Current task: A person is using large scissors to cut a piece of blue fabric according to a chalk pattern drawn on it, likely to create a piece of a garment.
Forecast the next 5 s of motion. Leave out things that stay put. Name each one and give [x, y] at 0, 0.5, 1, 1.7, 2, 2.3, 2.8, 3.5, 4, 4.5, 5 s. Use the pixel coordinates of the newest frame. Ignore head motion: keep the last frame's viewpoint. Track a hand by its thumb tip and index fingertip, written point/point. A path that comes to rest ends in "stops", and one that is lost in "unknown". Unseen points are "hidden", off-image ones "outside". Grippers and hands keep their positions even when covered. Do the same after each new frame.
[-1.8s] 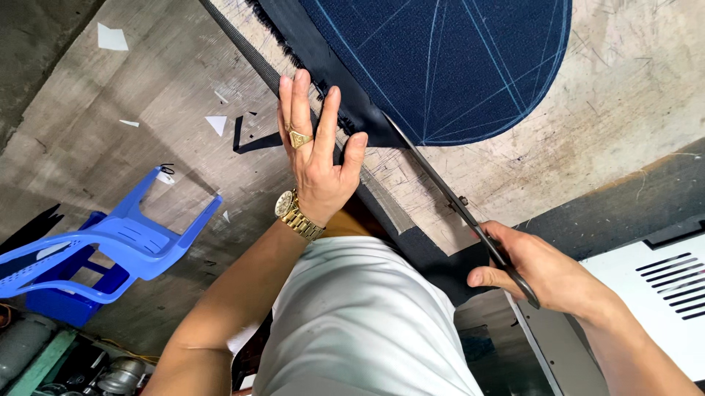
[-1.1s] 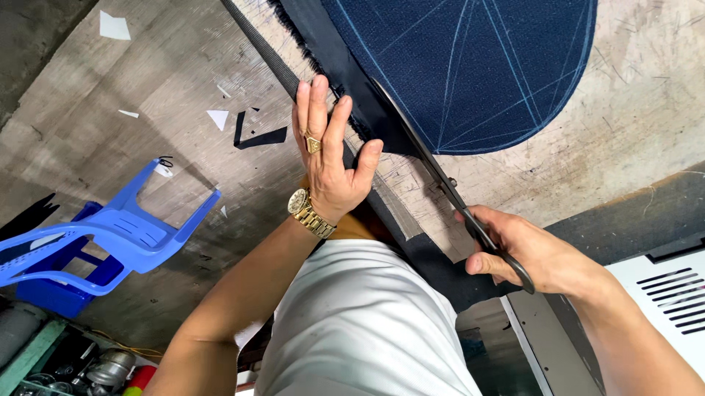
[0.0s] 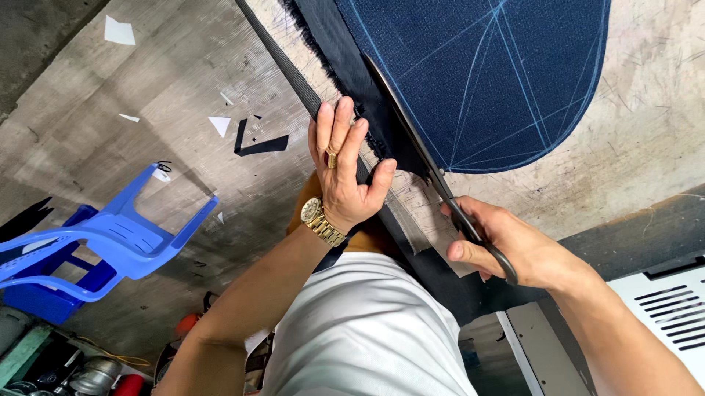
large black tailor's scissors: [438, 181] [431, 176] [424, 165] [402, 138] [397, 123] [383, 97] [381, 91] [357, 47] [338, 12] outside outside
left hand: [394, 160]/[365, 121] [363, 104]/[324, 52] [369, 115]/[335, 60] [367, 113]/[334, 59] [317, 45]/outside [324, 45]/outside [329, 46]/outside outside outside outside outside
right hand: [444, 254]/[443, 236] [440, 253]/[441, 240] [425, 239]/[429, 225] [401, 212]/[411, 208] [405, 203]/[410, 196] [390, 179]/[398, 178] [380, 174]/[387, 171] [363, 126]/[388, 143] [335, 83]/[365, 112] [328, 64]/[347, 90] [320, 53]/[356, 80]

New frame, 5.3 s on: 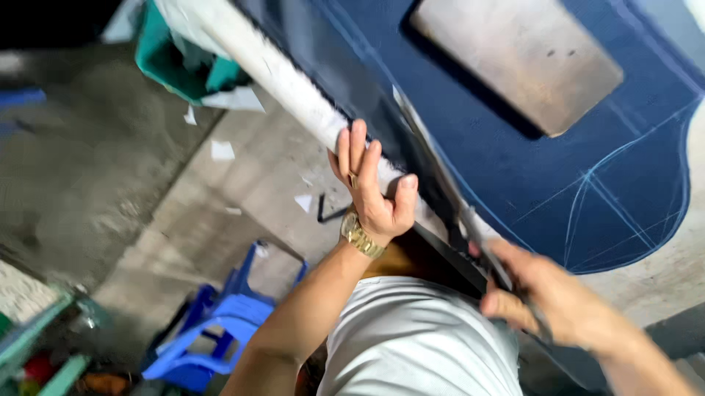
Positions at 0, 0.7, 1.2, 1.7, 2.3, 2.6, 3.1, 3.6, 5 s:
large black tailor's scissors: [467, 215] [367, 283] [233, 187] [213, 111] [219, 85] [212, 76] [218, 72] [219, 89] [452, 193]
left hand: [408, 183]/[375, 149] [283, 114]/[304, 91] outside/[296, 11] [264, 2]/[291, 1] outside outside outside outside [206, 65]/[184, 34]
right hand: [484, 309]/[466, 261] [338, 338]/[345, 336] [164, 231]/[185, 207] [155, 126]/[157, 111] [93, 45]/[142, 70] [92, 27]/[134, 58] [92, 1]/[142, 51] [87, 92]/[116, 58] [480, 270]/[452, 255]

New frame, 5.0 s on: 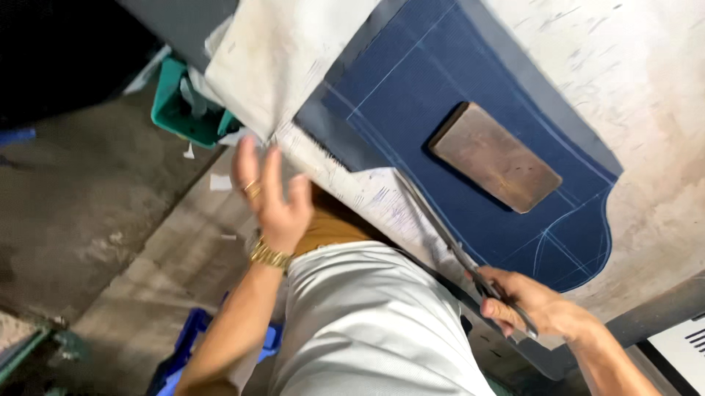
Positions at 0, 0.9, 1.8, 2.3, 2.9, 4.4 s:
large black tailor's scissors: [457, 250] [435, 214] [427, 199] [425, 196] [416, 170] [297, 171]
left hand: [289, 173]/[273, 151] [347, 155]/[313, 112] [350, 155]/[314, 115] [351, 154]/[316, 114] [340, 147]/[305, 113] [296, 68]/[301, 83]
right hand: [483, 308]/[457, 290] [450, 274]/[441, 253] [448, 261]/[435, 233] [438, 259]/[438, 236] [447, 230]/[433, 199] [257, 225]/[259, 210]

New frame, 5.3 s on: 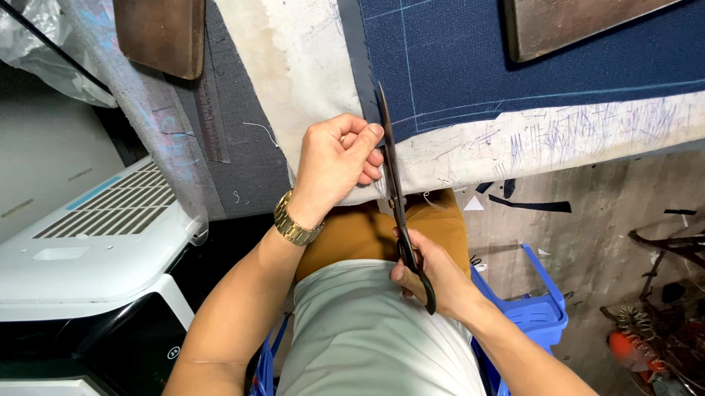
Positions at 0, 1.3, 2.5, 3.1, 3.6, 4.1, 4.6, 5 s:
large black tailor's scissors: [397, 201] [392, 164] [388, 114] [385, 93] [404, 174] [628, 221] outside outside
rectangular metal weight block: [584, 20] [584, 20] [584, 20] [584, 20] [584, 20] [584, 20] outside [468, 96]
narrow gray-blue fabric strip: [361, 72] [359, 56] [364, 51] [362, 49] [331, 110] [645, 267] hidden hidden
left hand: [377, 128]/[380, 137] [335, 52]/[342, 66] [367, 41]/[364, 65] [365, 40]/[362, 64] [328, 128]/[331, 140] [513, 153]/[513, 146] [638, 13]/outside [559, 91]/[551, 35]
right hand: [385, 273]/[389, 238] [396, 235]/[389, 224] [393, 184]/[379, 176] [392, 164]/[377, 160] [417, 250]/[425, 233] [626, 315]/[608, 282] outside outside

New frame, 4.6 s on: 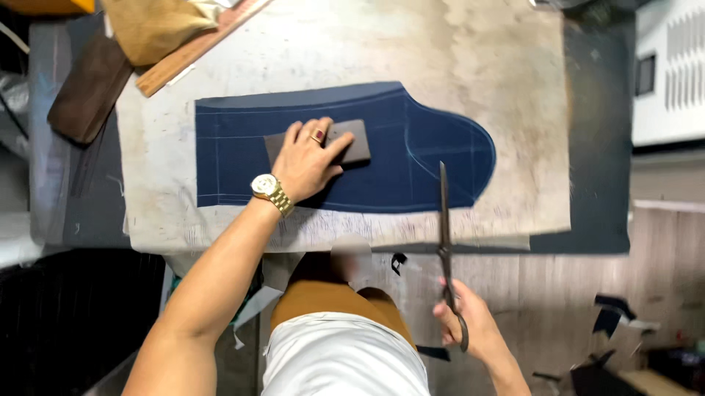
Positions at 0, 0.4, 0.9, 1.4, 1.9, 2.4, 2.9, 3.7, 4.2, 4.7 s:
large black tailor's scissors: [445, 251] [494, 213] [503, 106] [466, 83] [467, 80] [466, 81] [436, 87] [411, 92] [406, 93] [387, 96]
rectangular metal weight block: [322, 145] [254, 186] [227, 204] stops
left hand: [338, 168]/[348, 134] [287, 193]/[273, 162] [352, 167]/[355, 165] [357, 171]/[361, 171] [355, 172]/[360, 173] [355, 171]/[359, 172] [352, 169]/[357, 170] [349, 169]/[355, 172] [344, 172]/[352, 171] [342, 175]/[351, 173]
right hand: [436, 308]/[427, 290] [497, 253]/[497, 242] [543, 119]/[529, 118] [518, 91]/[497, 85] [521, 91]/[498, 83] [518, 92]/[524, 72] [486, 98]/[479, 90] [459, 107]/[447, 100] [446, 102]/[451, 102] [424, 110]/[423, 106]

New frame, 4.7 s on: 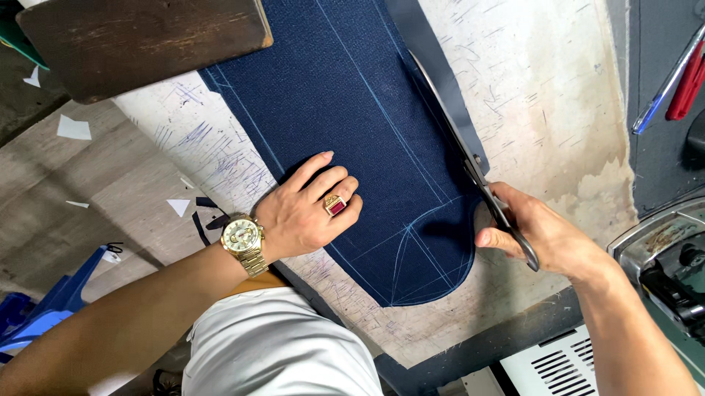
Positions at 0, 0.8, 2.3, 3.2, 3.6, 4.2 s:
large black tailor's scissors: [473, 167] [452, 132] [422, 75] [398, 33] [382, 7] [464, 180]
left hand: [345, 195]/[355, 198] [340, 192]/[354, 195] outside outside outside outside
right hand: [478, 238]/[475, 214] [455, 209]/[473, 199] [424, 160]/[444, 157] [381, 124]/[420, 123] [360, 96]/[398, 100] [422, 259]/[419, 227]

